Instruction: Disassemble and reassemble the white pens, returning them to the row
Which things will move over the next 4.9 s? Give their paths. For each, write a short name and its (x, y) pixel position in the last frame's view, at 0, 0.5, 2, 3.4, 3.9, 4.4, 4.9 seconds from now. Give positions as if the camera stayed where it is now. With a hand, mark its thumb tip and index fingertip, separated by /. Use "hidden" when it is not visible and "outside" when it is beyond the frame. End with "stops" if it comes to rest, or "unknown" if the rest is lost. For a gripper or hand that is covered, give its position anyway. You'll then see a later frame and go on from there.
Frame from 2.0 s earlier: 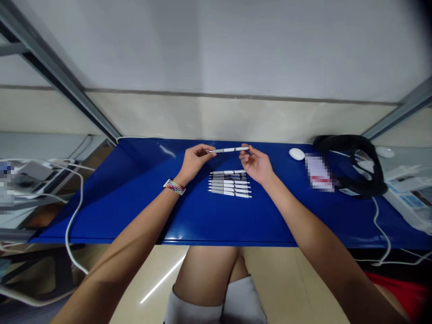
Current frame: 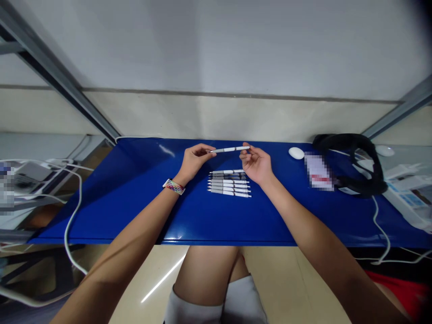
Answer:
white pen with grey grip: (230, 149) (230, 149) (226, 152) (230, 169) stops
left hand: (218, 154)/(215, 151) (218, 154)/(215, 151) (217, 156)/(214, 152) (219, 168)/(220, 170) (215, 155)/(219, 155) (212, 158)/(220, 158) (207, 158)/(217, 160)
right hand: (249, 146)/(246, 143) (251, 145)/(246, 143) (241, 148)/(239, 147) (243, 166)/(242, 169) (247, 163)/(242, 157) (239, 166)/(236, 160) (237, 175)/(231, 172)

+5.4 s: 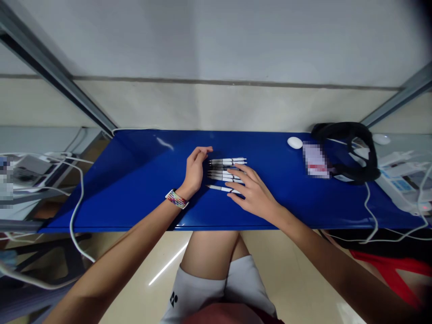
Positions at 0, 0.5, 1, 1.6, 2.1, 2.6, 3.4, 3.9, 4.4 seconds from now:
white pen with grey grip: (226, 189) (232, 147) (225, 140) (226, 143) (226, 144) (226, 144) (227, 143) (230, 139) (232, 138)
left hand: (205, 150)/(212, 153) (226, 142)/(228, 147) (219, 143)/(218, 141) (218, 144)/(216, 143) (215, 140)/(213, 148) (214, 141)/(215, 140) (211, 137)/(206, 151) (209, 138)/(208, 139) (207, 138)/(205, 140)
right hand: (230, 193)/(223, 190) (236, 148)/(236, 149) (238, 142)/(238, 139) (239, 145)/(237, 141) (240, 143)/(239, 141) (241, 144)/(239, 141) (241, 144)/(240, 140) (247, 140)/(245, 137) (254, 137)/(252, 136)

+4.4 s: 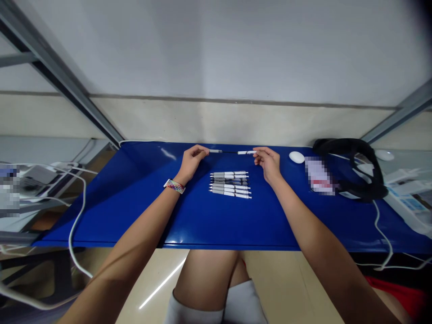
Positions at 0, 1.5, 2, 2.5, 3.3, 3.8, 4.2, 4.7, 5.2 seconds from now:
white pen with grey grip: (234, 152) (233, 153) (230, 156) (229, 156) (228, 156) (228, 157) (229, 159) (231, 154) (233, 153)
left hand: (210, 151)/(208, 153) (214, 154)/(213, 154) (214, 153)/(214, 161) (213, 150)/(204, 165) (214, 154)/(216, 153) (218, 158)/(217, 145) (219, 162)/(218, 160) (220, 158)/(217, 155) (220, 159)/(217, 155)
right hand: (256, 152)/(254, 150) (255, 153)/(252, 151) (245, 156)/(244, 153) (243, 157)/(241, 154) (242, 157)/(240, 155) (242, 157)/(240, 155) (242, 158)/(240, 155) (248, 151)/(244, 149) (252, 149)/(246, 146)

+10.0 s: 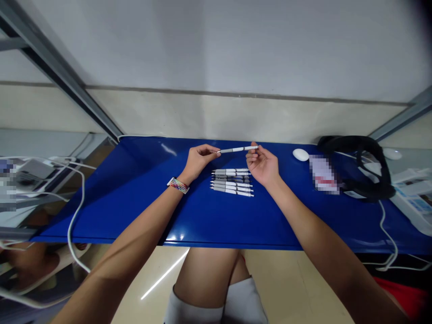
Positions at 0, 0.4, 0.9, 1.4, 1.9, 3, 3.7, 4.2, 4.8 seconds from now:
white pen with grey grip: (238, 149) (237, 149) (238, 150) (237, 150) (237, 149) (237, 149) (233, 164) (231, 168) (232, 170)
left hand: (222, 154)/(219, 152) (221, 154)/(219, 151) (222, 154)/(219, 152) (222, 154)/(219, 152) (221, 154)/(219, 152) (221, 154)/(219, 151) (220, 162)/(220, 164) (220, 166)/(221, 169) (220, 164)/(221, 168)
right hand: (257, 144)/(255, 143) (257, 144)/(255, 143) (257, 143)/(256, 144) (257, 142)/(256, 144) (256, 143)/(255, 143) (258, 142)/(254, 144) (245, 164)/(242, 163) stops

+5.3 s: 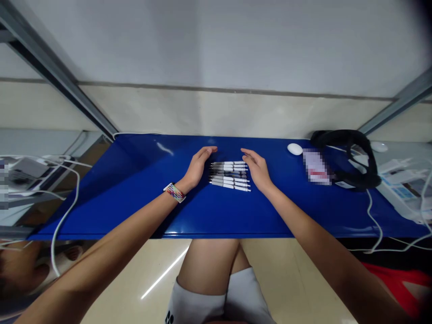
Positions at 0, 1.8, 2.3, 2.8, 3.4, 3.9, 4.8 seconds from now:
white pen with grey grip: (229, 186) (226, 196) (238, 186) (226, 146) stops
left hand: (212, 149)/(218, 150) (207, 158)/(214, 161) (206, 149)/(216, 156) (219, 145)/(219, 146) (216, 148)/(213, 153) (215, 145)/(216, 147) (213, 143)/(211, 154)
right hand: (243, 155)/(239, 150) (234, 199)/(225, 198) (238, 187)/(235, 187) (236, 146)/(237, 145) (236, 150)/(237, 148) (240, 148)/(239, 146) (241, 146)/(242, 145)

